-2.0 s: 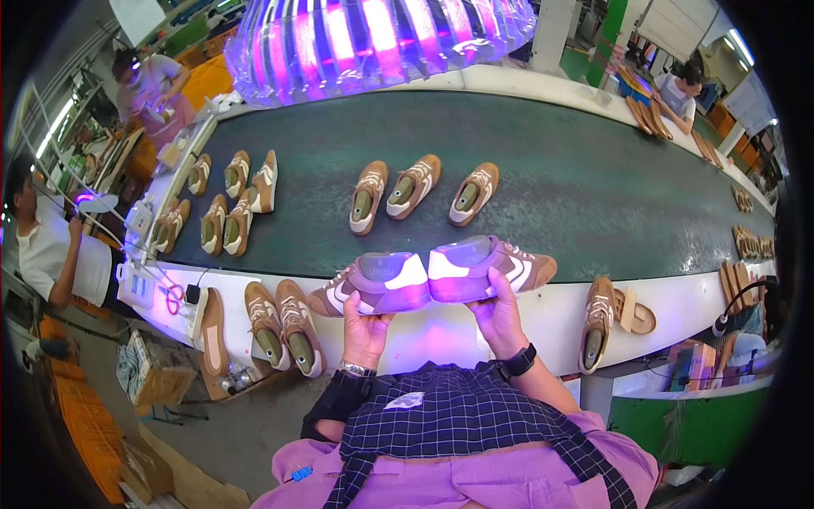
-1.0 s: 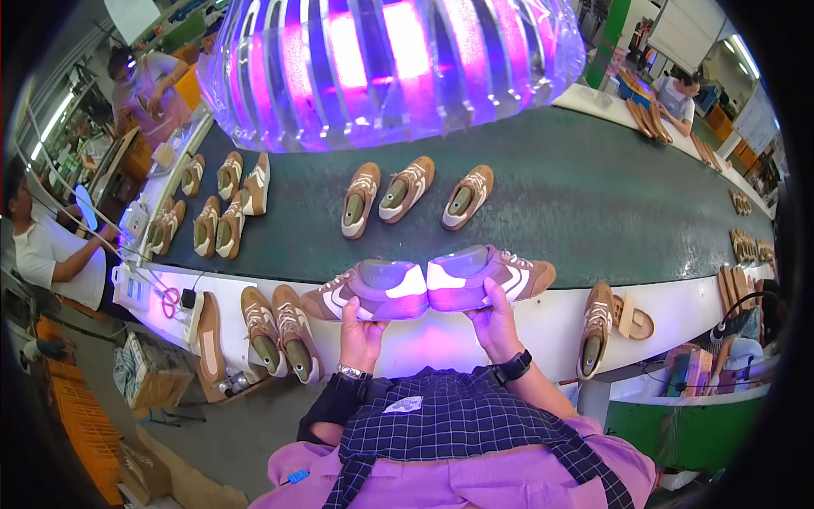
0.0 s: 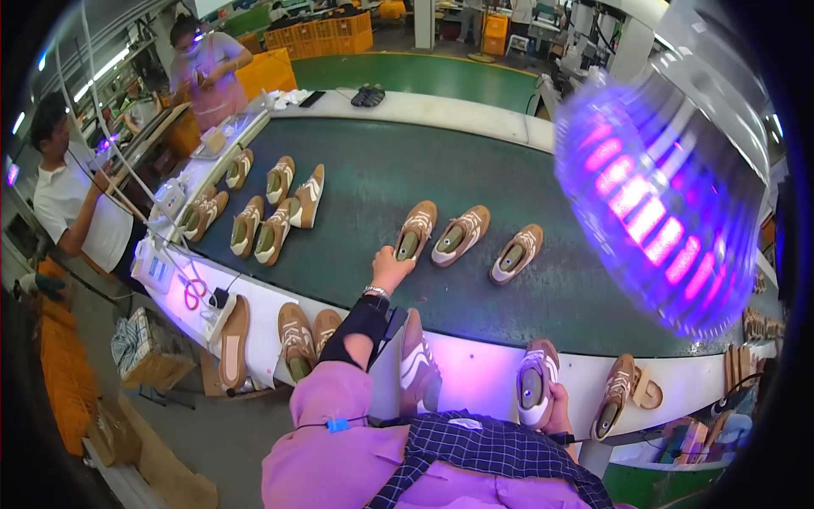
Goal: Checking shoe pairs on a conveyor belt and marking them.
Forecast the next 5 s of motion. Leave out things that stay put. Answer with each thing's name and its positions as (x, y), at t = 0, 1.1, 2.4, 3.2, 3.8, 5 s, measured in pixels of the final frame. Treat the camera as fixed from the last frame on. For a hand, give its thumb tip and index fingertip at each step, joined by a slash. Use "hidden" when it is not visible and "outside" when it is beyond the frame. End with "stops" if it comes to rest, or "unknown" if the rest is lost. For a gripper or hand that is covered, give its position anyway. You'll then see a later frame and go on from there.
brown sneaker with white stripes: (537, 382) (524, 343) (578, 347) stops
brown sneaker with white stripes: (415, 234) (452, 305) (440, 339) (437, 332) stops
left hand: (409, 263)/(390, 251) (444, 371)/(419, 323) (415, 337)/(423, 320) (418, 330)/(422, 317) stops
right hand: (552, 380)/(532, 374) (532, 338)/(510, 322) (557, 342)/(542, 326) (550, 345)/(538, 333) stops

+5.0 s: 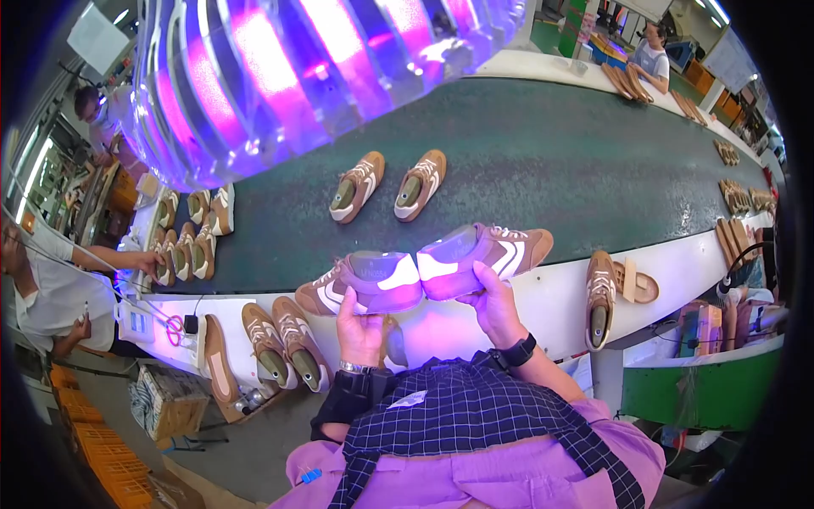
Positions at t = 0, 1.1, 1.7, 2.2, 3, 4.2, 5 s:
brown sneaker with white stripes: (394, 342) (394, 342) (394, 342) (374, 322) (378, 301) (360, 289) (349, 291)
brown sneaker with white stripes: (483, 261) (477, 293) (508, 291) stops
brown sneaker with white stripes: (361, 284) (331, 330) (329, 321) (320, 328) stops
brown sneaker with white stripes: (599, 300) (599, 300) (603, 298) (565, 295) (533, 260) (474, 268) (477, 266)
left hand: (348, 289)/(354, 276) (309, 339)/(327, 329) (314, 329)/(323, 321) (367, 329)/(347, 309) (366, 306)/(376, 292) (353, 296)/(366, 281) (351, 301)/(358, 282)
right hand: (480, 264)/(470, 259) (486, 295)/(469, 292) (617, 288)/(625, 292) (571, 300)/(585, 297) (545, 261)/(534, 249) (480, 267)/(471, 256) (482, 270)/(471, 260)

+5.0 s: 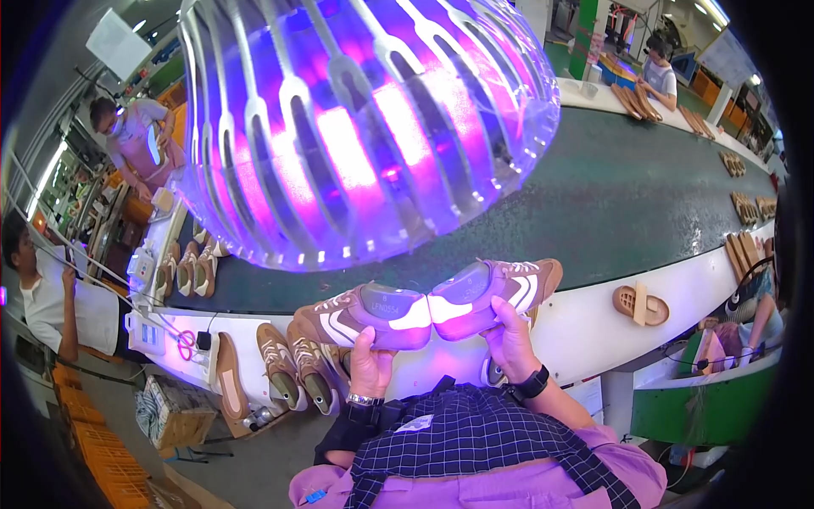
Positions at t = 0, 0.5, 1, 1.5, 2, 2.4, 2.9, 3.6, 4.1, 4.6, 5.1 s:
brown sneaker with white stripes: (366, 318) (371, 313) (367, 315) (358, 318) (331, 301) (281, 285) (289, 282) (276, 280) stops
brown sneaker with white stripes: (337, 361) (337, 361) (337, 361) (337, 361) (337, 361) (337, 361) (337, 361) (337, 361) (337, 361) (350, 342) (429, 350)
brown sneaker with white stripes: (493, 295) (485, 291) (479, 291) (487, 290) (457, 307) (445, 334) (342, 252) (285, 196) stops
brown sneaker with white stripes: (332, 223) (332, 223) (332, 223) (332, 223) (332, 223) (332, 223) (332, 223) (339, 214) (354, 246) (465, 312) (503, 308)
left hand: (368, 328)/(375, 309) (366, 321)/(377, 306) (362, 324)/(373, 309) (363, 329)/(367, 310) (311, 309)/(330, 288) (284, 284)/(289, 291) (303, 290)/(286, 288) (327, 234)/(316, 223) (354, 280)/(356, 269) (342, 307)/(320, 299) (432, 366)/(422, 348)
right hand: (499, 300)/(488, 289) (489, 290)/(481, 278) (484, 290)/(474, 280) (491, 295)/(482, 281) (477, 306)/(457, 299) (474, 328)/(452, 337) (360, 242)/(346, 250) (404, 284)/(402, 288) (400, 267)/(388, 272) (479, 323)/(455, 314) (520, 312)/(498, 304)

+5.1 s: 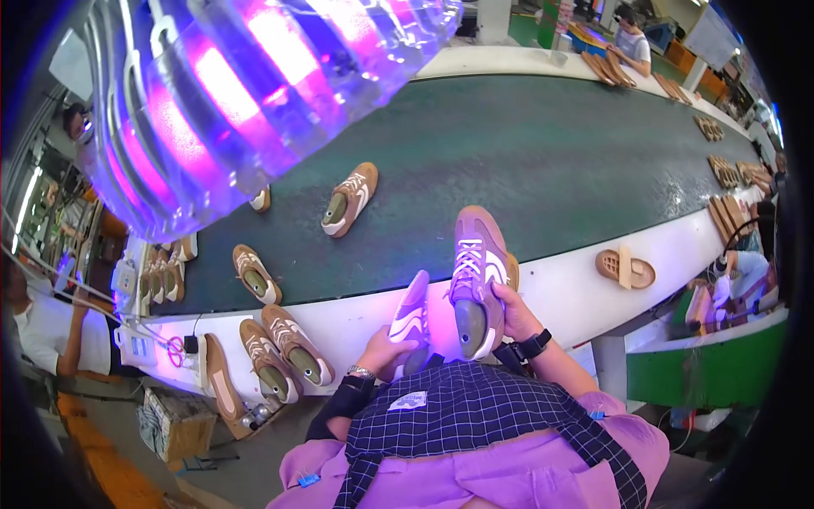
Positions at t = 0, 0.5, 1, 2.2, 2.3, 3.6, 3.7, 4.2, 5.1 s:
brown sneaker with white stripes: (408, 328) (356, 297) (360, 300) (363, 299) (362, 299) (358, 300) (358, 299) (350, 306) (374, 327)
brown sneaker with white stripes: (478, 280) (471, 251) (480, 265) (478, 266) (478, 265) (472, 264) (473, 263) (476, 259) (453, 312)
left hand: (413, 344)/(402, 328) (348, 313)/(353, 285) (350, 311)/(355, 293) (353, 308)/(360, 293) (353, 308)/(359, 293) (349, 305)/(357, 294) (349, 306)/(358, 294) (347, 313)/(351, 297) (353, 342)/(371, 335)
right hand: (495, 283)/(472, 276) (489, 250)/(467, 236) (489, 267)/(468, 255) (486, 265)/(466, 256) (486, 265)/(466, 256) (473, 263)/(456, 256) (474, 263)/(458, 255) (476, 267)/(463, 256) (467, 300)/(446, 311)

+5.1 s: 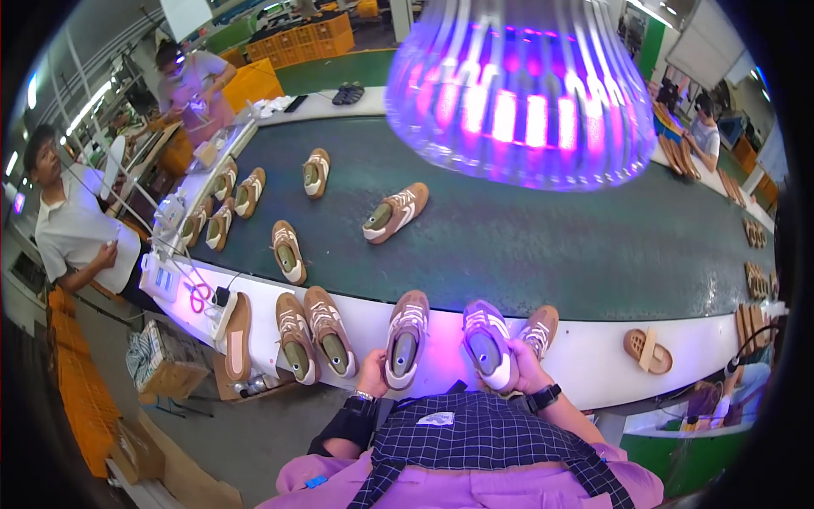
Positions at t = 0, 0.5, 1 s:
brown sneaker with white stripes: (406, 338) (406, 334) (330, 234)
left hand: (383, 346)/(401, 345) (407, 352)/(390, 320) (334, 241)/(324, 227)

